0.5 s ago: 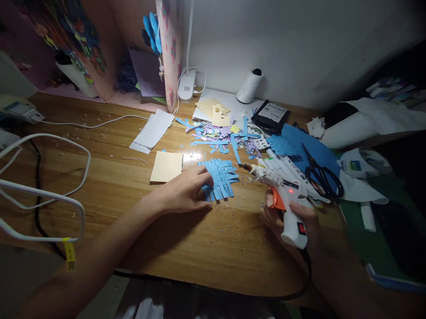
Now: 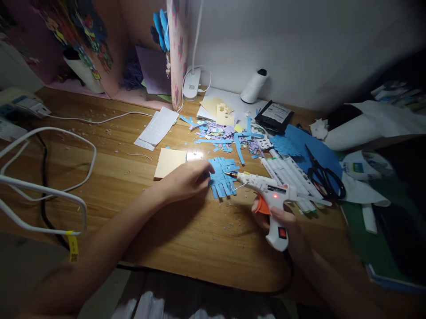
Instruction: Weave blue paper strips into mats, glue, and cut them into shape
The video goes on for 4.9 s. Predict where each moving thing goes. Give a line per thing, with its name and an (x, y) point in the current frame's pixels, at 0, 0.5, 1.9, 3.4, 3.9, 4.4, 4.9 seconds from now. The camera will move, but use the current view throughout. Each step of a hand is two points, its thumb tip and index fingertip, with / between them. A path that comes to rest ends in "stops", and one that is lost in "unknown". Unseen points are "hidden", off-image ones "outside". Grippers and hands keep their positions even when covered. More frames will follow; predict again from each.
white hot glue gun: (274, 198) (251, 201) (270, 194) (291, 196) (287, 196) (273, 199) (261, 201)
left hand: (210, 180)/(214, 177) (211, 174)/(213, 174) (212, 179)/(210, 181) (232, 195)/(220, 178) (223, 172)/(222, 180) (219, 181)/(218, 188) (220, 175)/(218, 180)
right hand: (267, 205)/(256, 208) (245, 207)/(240, 215) (266, 198)/(256, 212) (287, 202)/(265, 207) (282, 200)/(266, 206) unknown

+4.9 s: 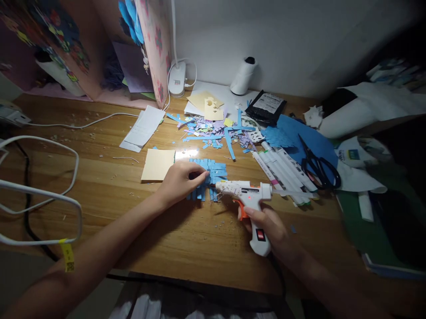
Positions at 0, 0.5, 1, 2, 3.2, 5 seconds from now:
white hot glue gun: (251, 198) (251, 198) (269, 193) (268, 192) (280, 191) (290, 180)
blue woven paper mat: (208, 179) (207, 179) (208, 178) (208, 179) (206, 181) (212, 168)
left hand: (208, 174)/(207, 179) (208, 176)/(206, 179) (209, 192)/(207, 190) (219, 202)/(211, 184) (201, 175)/(195, 163) (198, 166)/(197, 152)
right hand: (244, 205)/(241, 216) (243, 205)/(244, 220) (263, 199)/(259, 210) (261, 197)/(249, 202) (274, 194)/(269, 205) (288, 187)/(278, 198)

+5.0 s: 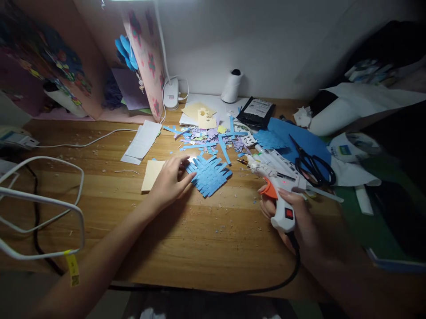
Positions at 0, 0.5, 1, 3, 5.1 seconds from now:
white hot glue gun: (280, 181) (280, 181) (279, 181) (250, 202) hidden
blue woven paper mat: (209, 175) (207, 180) (212, 188) (206, 179) (206, 178)
left hand: (195, 174)/(193, 161) (195, 173)/(189, 174) (199, 190)/(192, 180) (204, 188)/(203, 189) (213, 188)/(210, 188)
right hand: (278, 188)/(271, 198) (276, 190)/(273, 205) (277, 188)/(267, 197) (243, 210)/(248, 224) unknown

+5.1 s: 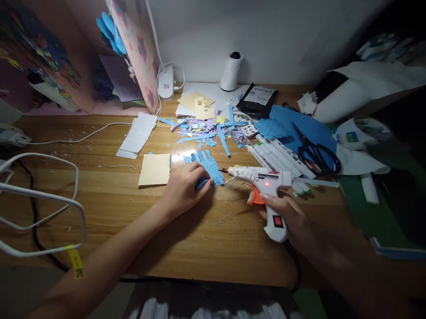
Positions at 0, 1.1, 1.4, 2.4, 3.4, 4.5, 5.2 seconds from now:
white hot glue gun: hidden (254, 191) (255, 190) (271, 182) (263, 192) (278, 183) (279, 180)
left hand: (212, 181)/(209, 181) (208, 181)/(207, 182) (208, 182)/(208, 183) (214, 185)/(210, 182) (216, 178)/(214, 180) (218, 186)/(219, 186) (220, 196)/(222, 193)

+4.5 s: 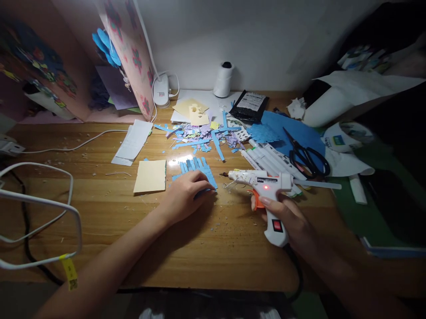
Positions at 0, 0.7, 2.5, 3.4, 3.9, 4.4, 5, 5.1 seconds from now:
white hot glue gun: (268, 188) (269, 185) (37, 172) (53, 170) (57, 166) stops
left hand: (212, 192)/(213, 191) (213, 202)/(216, 199) (32, 193)/(61, 197) (66, 187)/(60, 195) (54, 198)/(27, 196) (118, 207)/(120, 196) (188, 182)/(178, 158) (188, 179)/(179, 158)
right hand: (259, 195)/(253, 198) (259, 198)/(253, 202) (240, 216)/(231, 220) (239, 214)/(231, 218) (237, 215)/(229, 220) (235, 213)/(228, 218) (222, 183)/(220, 180) (217, 180)/(216, 175)

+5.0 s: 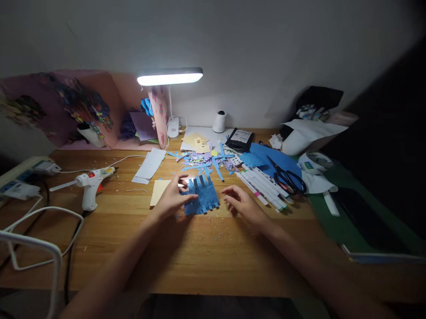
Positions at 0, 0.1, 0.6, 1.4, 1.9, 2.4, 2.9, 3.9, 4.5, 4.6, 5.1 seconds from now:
blue woven paper mat: (200, 195) (199, 191) (208, 196) (202, 189) (207, 196) (215, 202) (216, 203) (213, 201) (222, 217) stops
left hand: (198, 195)/(189, 176) (198, 191)/(190, 177) (212, 197)/(205, 193) (205, 190)/(200, 190) (211, 193)/(210, 194) (214, 197)/(214, 200) (215, 199)/(217, 198) (210, 195)/(212, 191) (217, 204)/(222, 202) (217, 203)/(222, 201) (220, 215)/(225, 206)
right hand: (224, 195)/(223, 194) (220, 193)/(220, 190) (216, 206)/(219, 211) (228, 192)/(224, 192) (217, 203)/(217, 201) (227, 193)/(228, 190) (236, 184)/(236, 185) (234, 192)/(238, 190) (216, 206)/(217, 206) (218, 203)/(219, 204) (216, 207)/(214, 203)

